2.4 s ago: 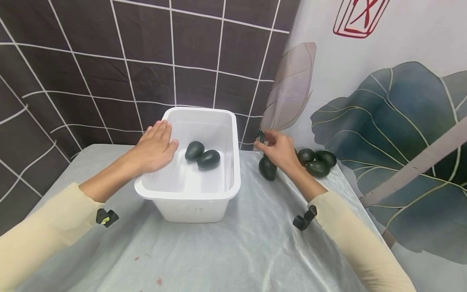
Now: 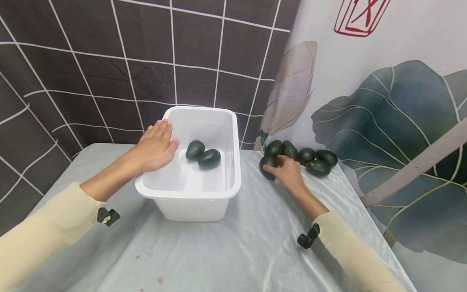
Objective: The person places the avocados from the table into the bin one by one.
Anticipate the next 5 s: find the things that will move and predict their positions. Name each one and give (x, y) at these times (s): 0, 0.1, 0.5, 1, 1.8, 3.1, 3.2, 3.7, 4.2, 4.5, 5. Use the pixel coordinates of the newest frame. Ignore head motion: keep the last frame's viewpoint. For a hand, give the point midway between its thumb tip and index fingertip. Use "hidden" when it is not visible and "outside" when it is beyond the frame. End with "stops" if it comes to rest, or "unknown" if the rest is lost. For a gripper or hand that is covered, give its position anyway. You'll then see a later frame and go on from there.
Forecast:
dark green avocado: (268, 167) (268, 167) (268, 166) (268, 166) (269, 163) (269, 154) (269, 153) (267, 148) (266, 144) (265, 142) (265, 134)
right hand: (275, 161) (275, 162) (272, 164) (273, 164) (274, 160) (274, 152) (272, 151) (270, 148) (268, 144) (268, 141) (267, 134)

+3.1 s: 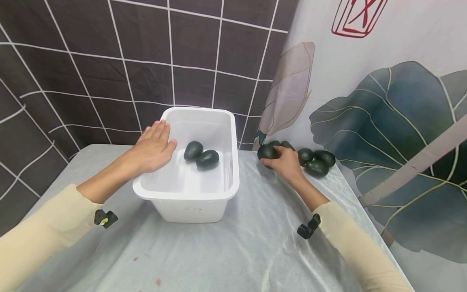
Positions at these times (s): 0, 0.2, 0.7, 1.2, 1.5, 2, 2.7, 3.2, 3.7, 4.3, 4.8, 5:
dark green avocado: (267, 154) (267, 153) (265, 149) (264, 144) (263, 142) (263, 134) (260, 126) (257, 119) (252, 115) (244, 112) (231, 112) (228, 114)
right hand: (272, 153) (270, 151) (268, 148) (266, 145) (266, 142) (265, 134) (262, 126) (259, 120) (254, 114) (245, 112) (233, 113) (229, 114)

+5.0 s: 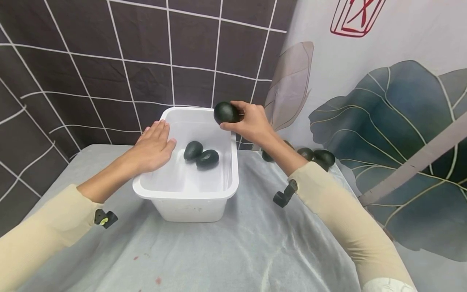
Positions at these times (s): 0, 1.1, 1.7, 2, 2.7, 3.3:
dark green avocado: (227, 114) (214, 125) (213, 155) stops
right hand: (228, 113) (215, 117) (223, 121) (227, 121) (232, 122) (243, 124)

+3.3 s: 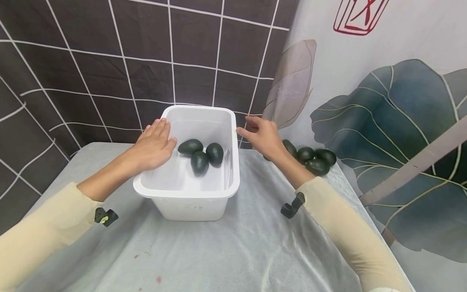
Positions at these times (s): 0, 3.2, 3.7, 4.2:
right hand: (244, 123) (280, 148) (285, 150) (291, 153)

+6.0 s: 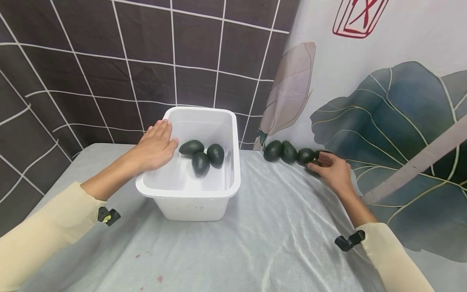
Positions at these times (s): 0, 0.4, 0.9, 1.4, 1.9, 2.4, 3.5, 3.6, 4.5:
dark green avocado: (314, 168) (314, 168) (317, 167) (316, 166) (317, 166) (316, 166) (316, 165) (316, 165) (313, 158)
right hand: (319, 158) (324, 160) (326, 161) (326, 165) (326, 167) (325, 168) (324, 168) (324, 167) (323, 160)

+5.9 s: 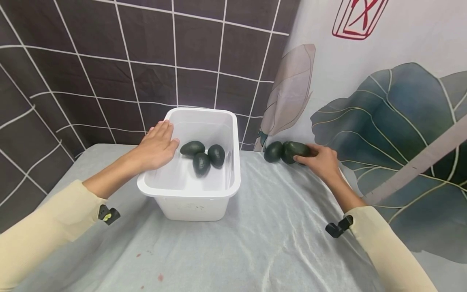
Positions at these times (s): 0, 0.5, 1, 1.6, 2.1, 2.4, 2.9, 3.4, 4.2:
dark green avocado: (297, 149) (290, 144) (283, 140) (276, 133) (270, 127) (265, 126) (257, 122) (247, 120) (228, 122)
right hand: (304, 151) (297, 145) (289, 141) (282, 134) (276, 128) (271, 127) (262, 122) (253, 121) (232, 121)

